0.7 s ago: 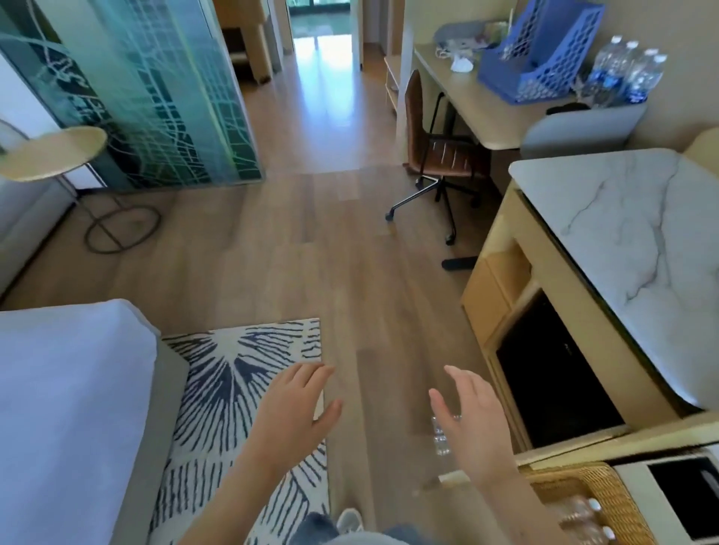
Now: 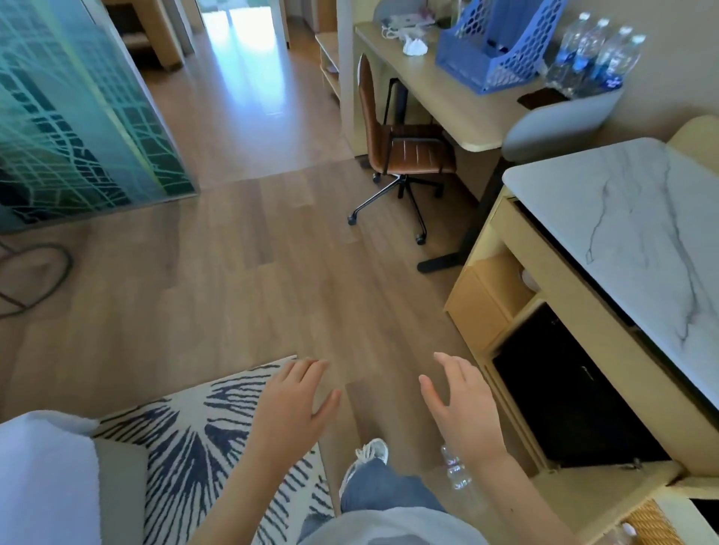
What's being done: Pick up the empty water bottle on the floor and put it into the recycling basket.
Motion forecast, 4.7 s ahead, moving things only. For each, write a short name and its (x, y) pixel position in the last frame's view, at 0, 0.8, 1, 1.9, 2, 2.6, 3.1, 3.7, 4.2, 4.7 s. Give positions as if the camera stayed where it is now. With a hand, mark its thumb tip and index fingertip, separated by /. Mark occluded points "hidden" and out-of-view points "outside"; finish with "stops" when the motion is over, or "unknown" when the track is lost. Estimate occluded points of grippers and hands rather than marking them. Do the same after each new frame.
empty clear plastic water bottle: (452, 455) (452, 455) (452, 455) (452, 455) (452, 455) (452, 455) (462, 448) (503, 393) (575, 345) (620, 400)
empty clear plastic water bottle: (460, 476) (460, 476) (460, 476) (460, 476) (460, 476) (460, 476) (468, 472) (520, 425) (604, 393) (631, 464)
left hand: (336, 389)/(327, 371) (436, 274)/(451, 267) (446, 293)/(462, 287) (512, 405)/(519, 401) (503, 413)/(510, 409) (461, 444)/(470, 430) (463, 450)/(467, 438) (505, 396)/(504, 376) (568, 346)/(581, 314) (593, 380)/(635, 358)
right hand: (424, 375)/(434, 355) (484, 341)/(508, 347) (481, 372)/(505, 380) (525, 442)/(541, 451) (511, 447)/(527, 456) (465, 464)/(482, 476) (464, 462)/(477, 476) (510, 412)/(529, 434) (582, 374)/(624, 401) (605, 418)/(655, 469)

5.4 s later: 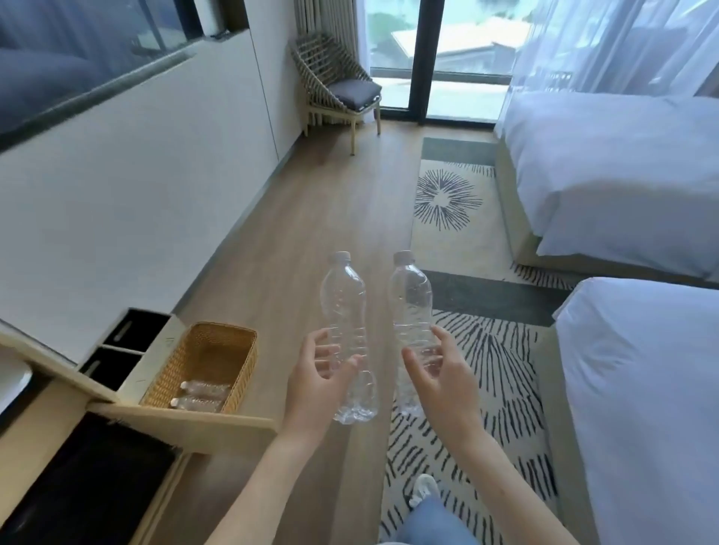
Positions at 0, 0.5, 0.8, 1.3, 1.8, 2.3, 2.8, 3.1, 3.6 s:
empty clear plastic water bottle: (348, 339) (463, 207) (397, 181) (267, 126) (174, 142) (118, 146) (133, 260) (168, 324) (194, 355)
empty clear plastic water bottle: (413, 335) (472, 247) (420, 214) (302, 157) (206, 175) (154, 190) (174, 273) (197, 328) (217, 355)
left hand: (358, 355)/(333, 328) (436, 265)/(412, 252) (389, 238)/(369, 228) (281, 182)/(262, 179) (199, 203)/(179, 213) (154, 209)/(136, 219) (171, 300)/(157, 306) (195, 344)/(187, 356) (216, 366)/(208, 378)
right hand: (404, 347)/(431, 323) (468, 257)/(478, 247) (417, 223)/(426, 214) (303, 167)/(308, 158) (211, 180)/(210, 178) (162, 194)/(160, 193) (180, 278)/(180, 274) (200, 330)/(201, 325) (221, 357)/(222, 350)

